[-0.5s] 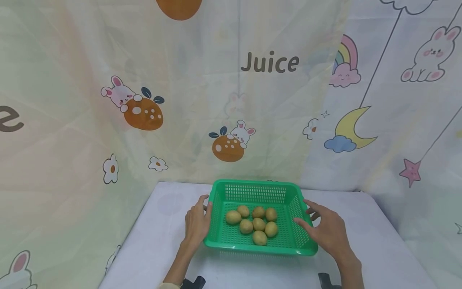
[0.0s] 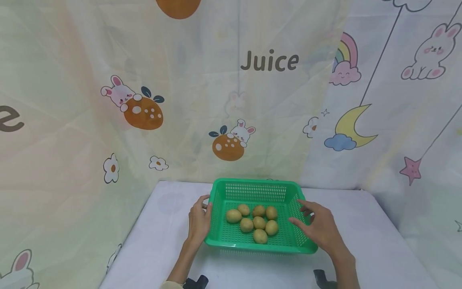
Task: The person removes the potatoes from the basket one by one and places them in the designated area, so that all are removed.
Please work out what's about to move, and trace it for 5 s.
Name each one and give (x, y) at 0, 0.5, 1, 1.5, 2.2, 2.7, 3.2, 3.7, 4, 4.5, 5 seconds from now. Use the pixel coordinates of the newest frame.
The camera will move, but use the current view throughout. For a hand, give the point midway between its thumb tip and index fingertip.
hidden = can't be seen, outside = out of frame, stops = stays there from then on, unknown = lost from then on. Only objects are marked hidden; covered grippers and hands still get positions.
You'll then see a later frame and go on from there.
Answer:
right hand: (296, 211) (288, 213) (283, 217) (279, 221) (276, 226) (274, 227) (274, 228) (273, 229) stops

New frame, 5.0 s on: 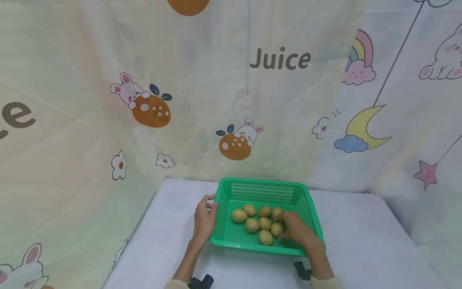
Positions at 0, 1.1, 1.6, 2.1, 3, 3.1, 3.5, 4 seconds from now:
yellow potato: (277, 230) (279, 232) (281, 228) (282, 224) (287, 221) (288, 221) (293, 221) (298, 218)
right hand: (277, 234) (278, 234) (280, 228) (282, 224) (286, 223) (287, 223) (291, 222) (298, 220)

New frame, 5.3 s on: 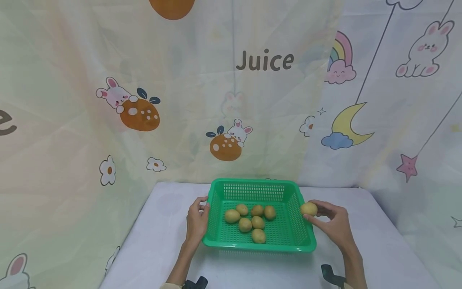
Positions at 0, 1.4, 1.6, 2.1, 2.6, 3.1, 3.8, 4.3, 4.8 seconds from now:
right hand: (310, 210) (318, 206) stops

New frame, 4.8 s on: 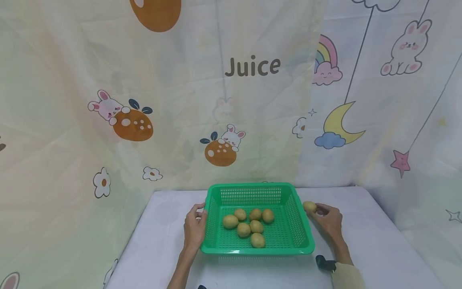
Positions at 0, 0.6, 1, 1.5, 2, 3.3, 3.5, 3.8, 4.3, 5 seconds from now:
right hand: (314, 209) (316, 210) (317, 210) (317, 210) (316, 208) (312, 186) (300, 185) (286, 187) (270, 196) (267, 207)

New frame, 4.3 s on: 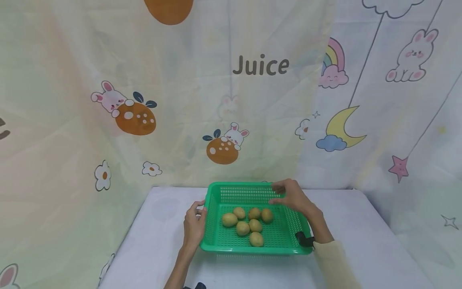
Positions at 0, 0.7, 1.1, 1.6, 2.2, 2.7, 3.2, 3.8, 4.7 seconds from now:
yellow potato: (267, 216) (267, 216) (267, 216) (267, 215) (267, 215) (269, 215) (269, 209) (275, 201) (292, 195)
right hand: (272, 196) (267, 207) (269, 212) (268, 216) (268, 217) (268, 217) (271, 214) (275, 203) (292, 198)

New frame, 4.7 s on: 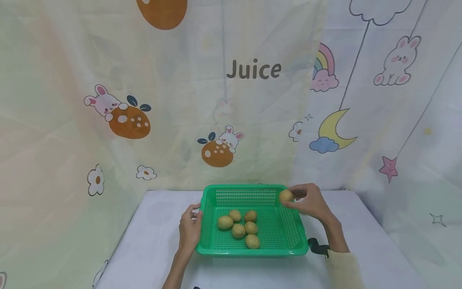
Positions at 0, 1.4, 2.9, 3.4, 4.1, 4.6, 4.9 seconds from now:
yellow potato: (287, 197) (317, 205) (319, 208) (321, 209) (320, 208) (319, 199) (319, 199)
right hand: (286, 199) (319, 206) (324, 211) (325, 211) (324, 212) (326, 211) (329, 205)

